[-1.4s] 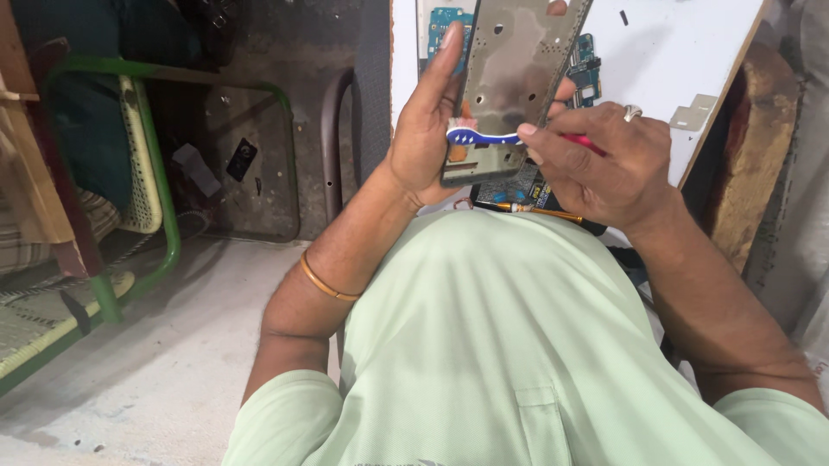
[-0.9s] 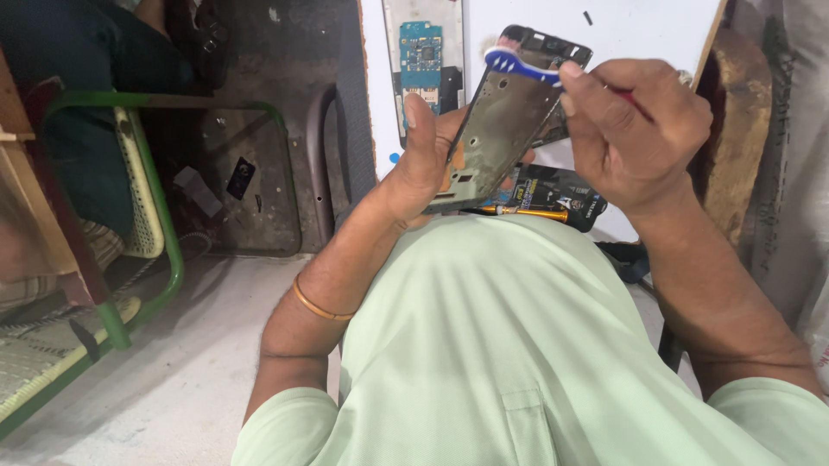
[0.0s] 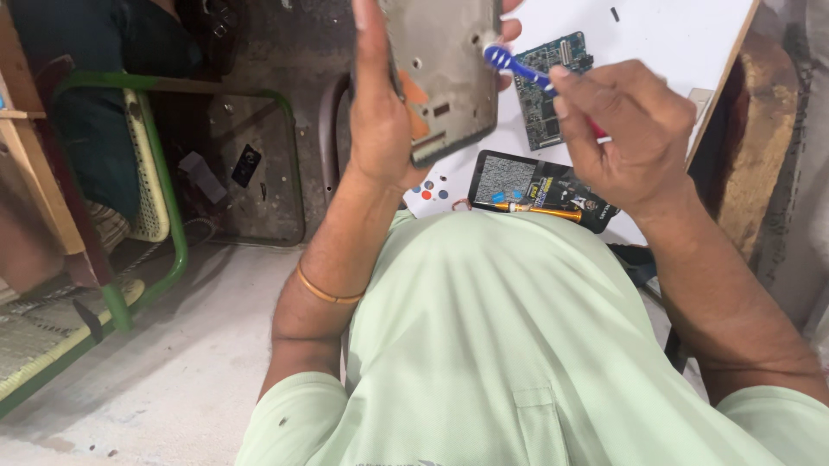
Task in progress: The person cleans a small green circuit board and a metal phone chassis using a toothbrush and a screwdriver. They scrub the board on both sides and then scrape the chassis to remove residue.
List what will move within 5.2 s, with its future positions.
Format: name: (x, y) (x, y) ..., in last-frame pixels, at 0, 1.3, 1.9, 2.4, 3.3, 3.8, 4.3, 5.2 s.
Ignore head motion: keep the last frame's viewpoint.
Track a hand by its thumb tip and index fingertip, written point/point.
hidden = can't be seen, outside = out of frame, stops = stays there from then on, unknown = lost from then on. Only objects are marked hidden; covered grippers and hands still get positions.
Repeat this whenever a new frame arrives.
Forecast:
metal phone chassis: (443, 52) (366, 49) (422, 58) (449, 69) (497, 47) (545, 69) (548, 94) (477, 50)
blue, white and pink toothbrush: (560, 93) (530, 111) (618, 57) (630, 103) (528, 142) (593, 96) (625, 86) (595, 66)
left hand: (352, 12)/(473, 7) (278, 104)/(419, 20) (295, 37)/outside (328, 39)/outside (319, 105)/(522, 10) (458, 165)/(564, 85) (453, 130)/(564, 98) (431, 50)/(501, 19)
right hand: (567, 98)/(561, 78) (528, 125)/(523, 114) (628, 65)/(633, 45) (614, 135)/(641, 93) (519, 153)/(509, 141) (580, 110)/(588, 86) (605, 91)/(615, 70) (597, 85)/(598, 54)

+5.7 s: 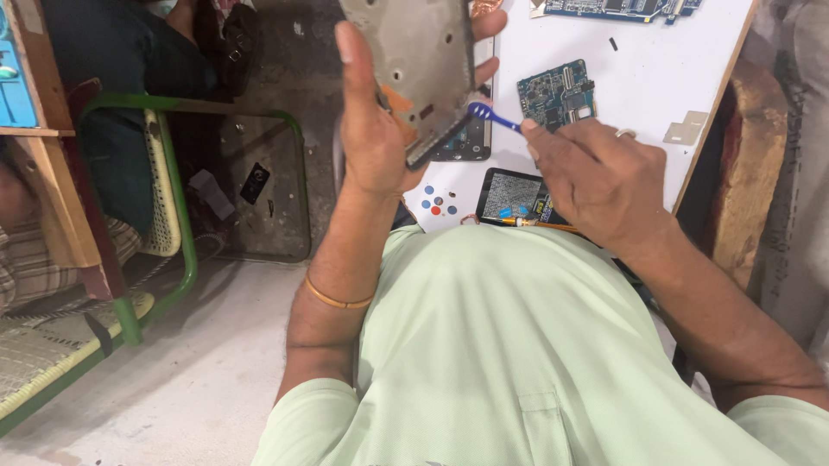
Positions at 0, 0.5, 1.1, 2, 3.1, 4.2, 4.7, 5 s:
metal phone chassis: (417, 54) (366, 48) (402, 66) (425, 70) (396, 77) (398, 81) (381, 82) (383, 72)
blue, white and pink toothbrush: (534, 133) (566, 131) (609, 91) (569, 110) (536, 130) (539, 127) (524, 128) (564, 103)
left hand: (341, 42)/(459, 9) (275, 56)/(384, 1) (312, 59)/(424, 21) (349, 60)/(448, 34) (303, 75)/(413, 37) (305, 93)/(425, 44) (320, 138)/(411, 47) (299, 131)/(411, 38)
right hand: (542, 147)/(529, 125) (591, 132)/(556, 129) (581, 124)/(606, 102) (568, 124)/(567, 87) (550, 144)/(526, 123) (551, 141)/(537, 118) (532, 148)/(526, 116) (535, 154)/(529, 124)

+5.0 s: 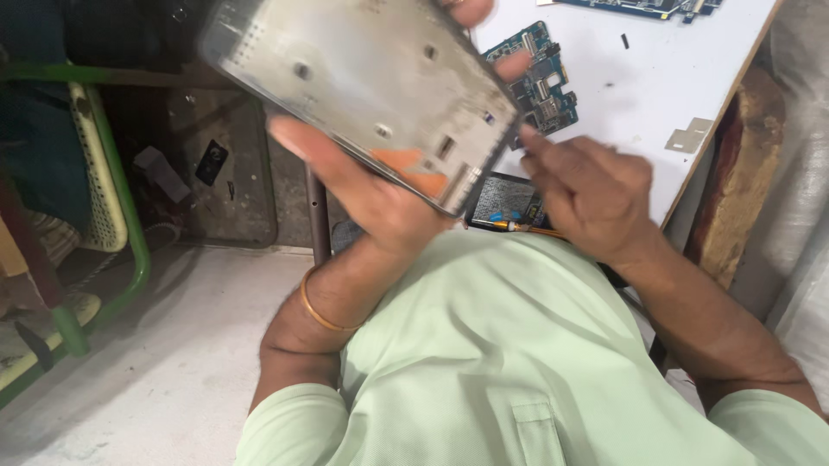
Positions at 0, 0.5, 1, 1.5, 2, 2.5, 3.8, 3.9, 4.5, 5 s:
metal phone chassis: (369, 80) (218, 69) (310, 90) (394, 79) (364, 115) (343, 103) (425, 113) (427, 114) (433, 115) (403, 112)
blue, white and pink toothbrush: (568, 117) (653, 68) (556, 109) (540, 119) stops
gold precision screwdriver: (526, 229) (526, 229) (526, 229) (526, 229) (526, 229) (521, 216) (549, 191) (547, 193) (542, 186) (542, 201)
left hand: (271, 153)/(400, 38) (126, 119)/(216, 15) (287, 102)/(325, 47) (440, 90)/(419, 49) (368, 73)/(379, 42) (226, 76)/(371, 53) (341, 114)/(464, 81) (347, 118)/(468, 77) (351, 118)/(474, 74) (322, 127)/(452, 79)
right hand: (529, 160)/(524, 129) (643, 82)/(651, 65) (566, 120)/(584, 88) (553, 137)/(562, 104) (537, 235)/(520, 211) (547, 221)/(539, 205) (526, 181)/(532, 165) (524, 182)/(531, 168) (517, 174)/(523, 159) (521, 179)/(519, 167)

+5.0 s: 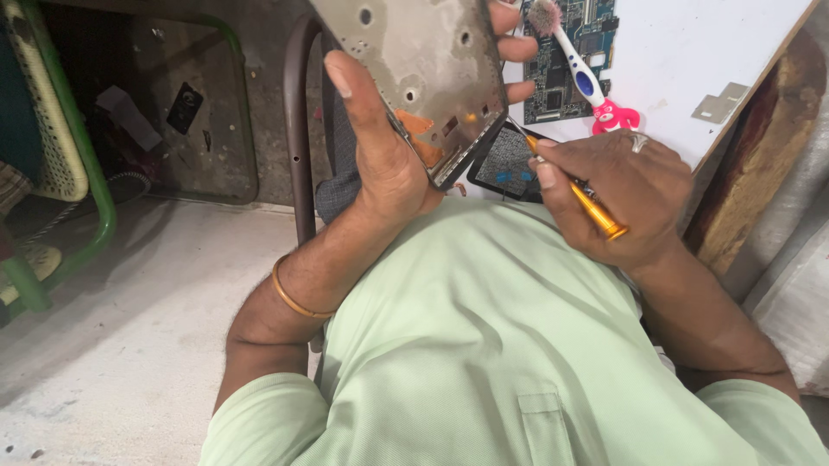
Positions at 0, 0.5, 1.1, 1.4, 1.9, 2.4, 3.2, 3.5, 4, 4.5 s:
metal phone chassis: (421, 67) (456, 75) (430, 65) (450, 73) (454, 75) (512, 95) (561, 125) (514, 83) (493, 72) (432, 48)
gold precision screwdriver: (570, 184) (618, 171) (576, 193) (573, 188) (576, 187) (627, 153) (769, 99) (745, 121) (648, 161) (584, 179)
left hand: (323, 76)/(479, 31) (348, 94)/(512, 40) (316, 48)/(478, 19) (339, 51)/(499, 15) (346, 43)/(495, 11) (433, 62)/(527, 55) (498, 101)/(591, 108) (438, 53)/(558, 51) (407, 51)/(532, 32) (326, 40)/(464, 3)
right hand: (547, 157)/(547, 144) (584, 145)/(574, 151) (548, 167)/(554, 154) (542, 164)/(552, 148) (541, 162)/(551, 150) (584, 128)/(593, 113) (700, 81)/(721, 55) (688, 110)/(695, 89) (605, 145)/(606, 134) (556, 160)/(556, 152)

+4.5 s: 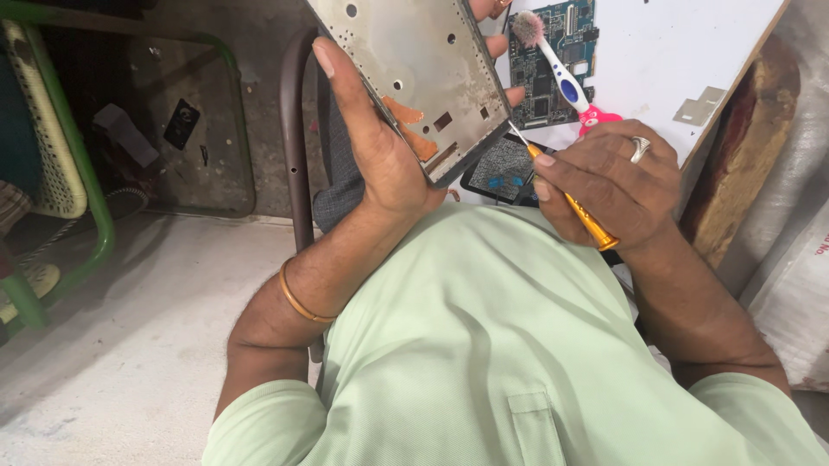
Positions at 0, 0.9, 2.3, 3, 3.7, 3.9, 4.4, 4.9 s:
metal phone chassis: (417, 65) (480, 92) (539, 113) (458, 79) (503, 88) (481, 82) (452, 79) (497, 86)
gold precision screwdriver: (562, 188) (585, 164) (675, 137) (641, 186) (613, 162) (588, 175) (582, 192) (563, 203)
left hand: (316, 61)/(447, 22) (403, 73)/(510, 63) (457, 61)/(582, 94) (358, 75)/(498, 30) (426, 102)/(527, 59) (394, 75)/(512, 36) (344, 59)/(491, 32) (398, 60)/(540, 47)
right hand: (542, 167)/(541, 160) (558, 144)/(568, 138) (654, 123)/(685, 95) (606, 166)/(607, 145) (581, 154)/(594, 128) (565, 157)/(570, 140) (556, 167)/(555, 161) (539, 190)/(528, 180)

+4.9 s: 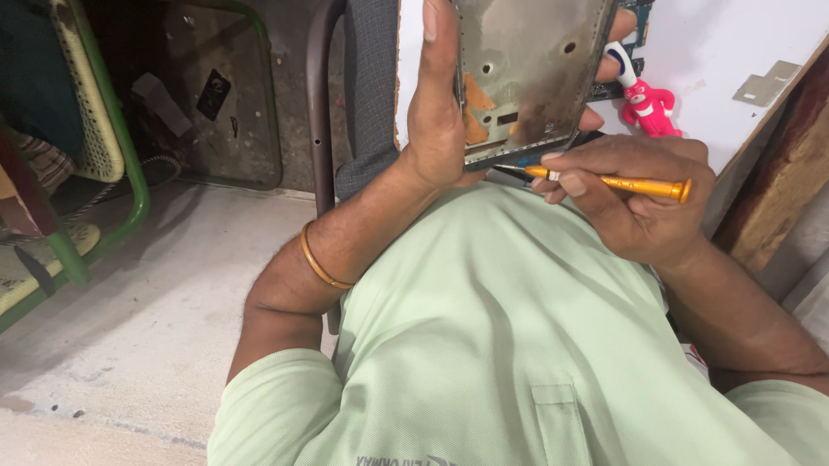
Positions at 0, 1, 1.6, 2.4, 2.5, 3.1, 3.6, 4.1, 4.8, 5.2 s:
metal phone chassis: (528, 52) (550, 64) (590, 82) (609, 106) (607, 101) (620, 113) (614, 115) (582, 72) (513, 33) (569, 87)
gold precision screwdriver: (593, 180) (546, 214) (556, 214) (677, 135) (651, 151) (705, 140) (754, 108) (780, 93) (760, 45) (764, 33)
left hand: (425, 20)/(578, 9) (472, 6)/(602, 25) (527, 29)/(621, 48) (560, 37)/(619, 87) (555, 30)/(618, 79) (566, 56)/(630, 102) (568, 60)/(636, 100) (509, 20)/(605, 43) outside (490, 9)/(624, 51)
right hand: (568, 166)/(557, 155) (541, 203)/(514, 207) (546, 199)/(526, 201) (638, 127)/(643, 116) (621, 143)/(621, 130) (656, 130)/(679, 113) (707, 96)/(739, 74) (759, 67)/(770, 47) (736, 34)/(727, 13) (721, 46)/(729, 3)

